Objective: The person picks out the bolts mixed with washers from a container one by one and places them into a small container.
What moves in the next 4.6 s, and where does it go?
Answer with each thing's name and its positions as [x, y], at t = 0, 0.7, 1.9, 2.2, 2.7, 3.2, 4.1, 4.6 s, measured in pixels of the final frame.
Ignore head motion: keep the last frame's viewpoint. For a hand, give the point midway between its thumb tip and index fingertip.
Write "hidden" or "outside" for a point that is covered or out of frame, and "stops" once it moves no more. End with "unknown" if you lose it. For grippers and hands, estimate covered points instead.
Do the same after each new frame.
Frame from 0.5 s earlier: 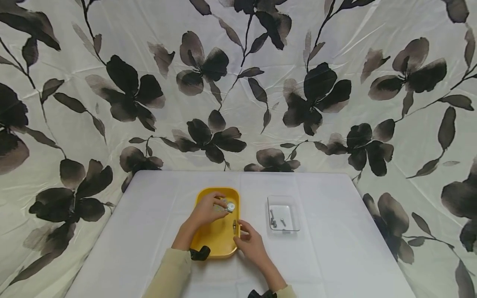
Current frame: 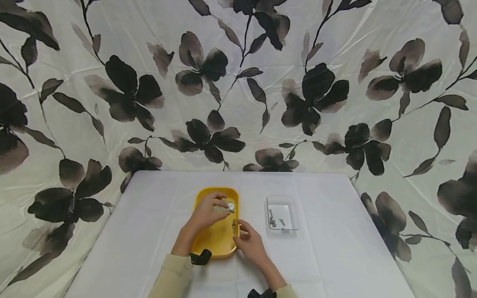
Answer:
silver bolt: [231, 211] [234, 212] [253, 205] [259, 204] [269, 201] [277, 205] [283, 209] [285, 209]
left hand: [223, 211] [227, 211] [245, 204] [251, 202] [261, 200] [269, 203] [274, 207] [276, 209]
right hand: [228, 227] [229, 226] [243, 223] [253, 219] [272, 211] [285, 207] [286, 214] [286, 214]

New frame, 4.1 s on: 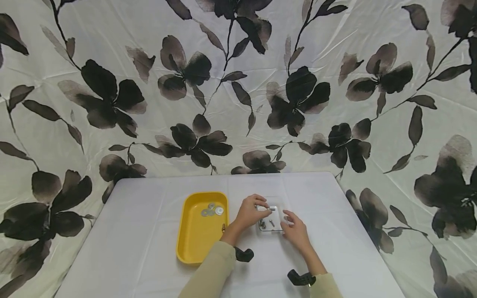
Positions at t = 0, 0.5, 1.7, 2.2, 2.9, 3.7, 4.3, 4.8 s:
silver bolt: [224, 228] [224, 228] [224, 228] [224, 228] [224, 228] [222, 228] [220, 218] [220, 214]
left hand: [263, 209] [265, 210] [238, 211] [219, 207] [213, 216] [216, 223] [215, 219] [214, 214]
right hand: [275, 215] [275, 215] [268, 210] [241, 211] [222, 221] [220, 230] stops

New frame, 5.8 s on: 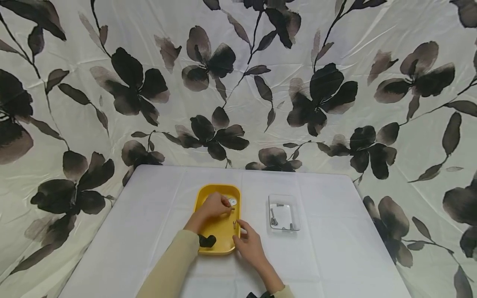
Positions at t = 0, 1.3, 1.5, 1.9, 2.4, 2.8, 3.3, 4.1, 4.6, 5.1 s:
silver bolt: [233, 209] [245, 203] [249, 201] [259, 201] [268, 200] [277, 203] [284, 207] [288, 209] [288, 214] [288, 214]
left hand: [224, 209] [236, 202] [240, 201] [249, 201] [258, 200] [266, 202] [272, 206] [276, 209] [277, 209] [272, 208]
right hand: [228, 226] [234, 227] [242, 224] [258, 217] [279, 209] [290, 208] [288, 213] [286, 217] stops

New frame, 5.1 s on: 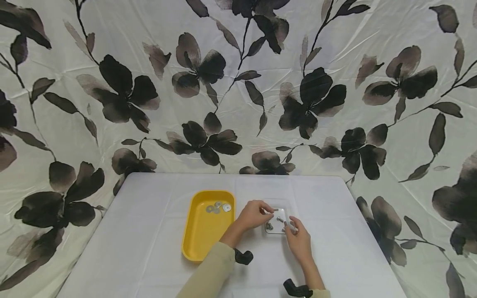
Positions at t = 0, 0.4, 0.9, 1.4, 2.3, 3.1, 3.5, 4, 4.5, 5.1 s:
small thin screw: [229, 231] [229, 231] [229, 231] [229, 231] [229, 231] [229, 231] [228, 229] [227, 228] [228, 225] [229, 217]
left hand: [266, 212] [261, 210] [253, 207] [241, 208] [227, 213] [224, 225] [224, 228] [220, 226] [219, 223] [219, 217]
right hand: [280, 220] [280, 218] [273, 212] [257, 216] [231, 225] [225, 231] stops

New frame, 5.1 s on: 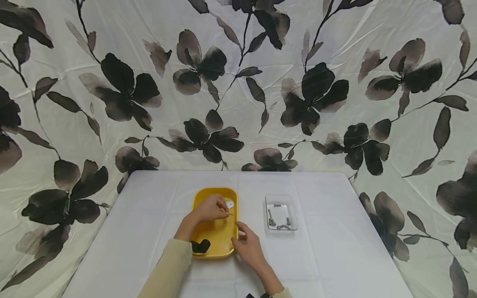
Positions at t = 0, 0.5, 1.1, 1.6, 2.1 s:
small thin screw: [231, 214] [238, 209] [257, 202] [269, 203] [275, 206]
left hand: [222, 214] [229, 208] [247, 202] [259, 202] [265, 204]
right hand: [227, 227] [237, 220] [258, 209] [272, 208] [281, 209]

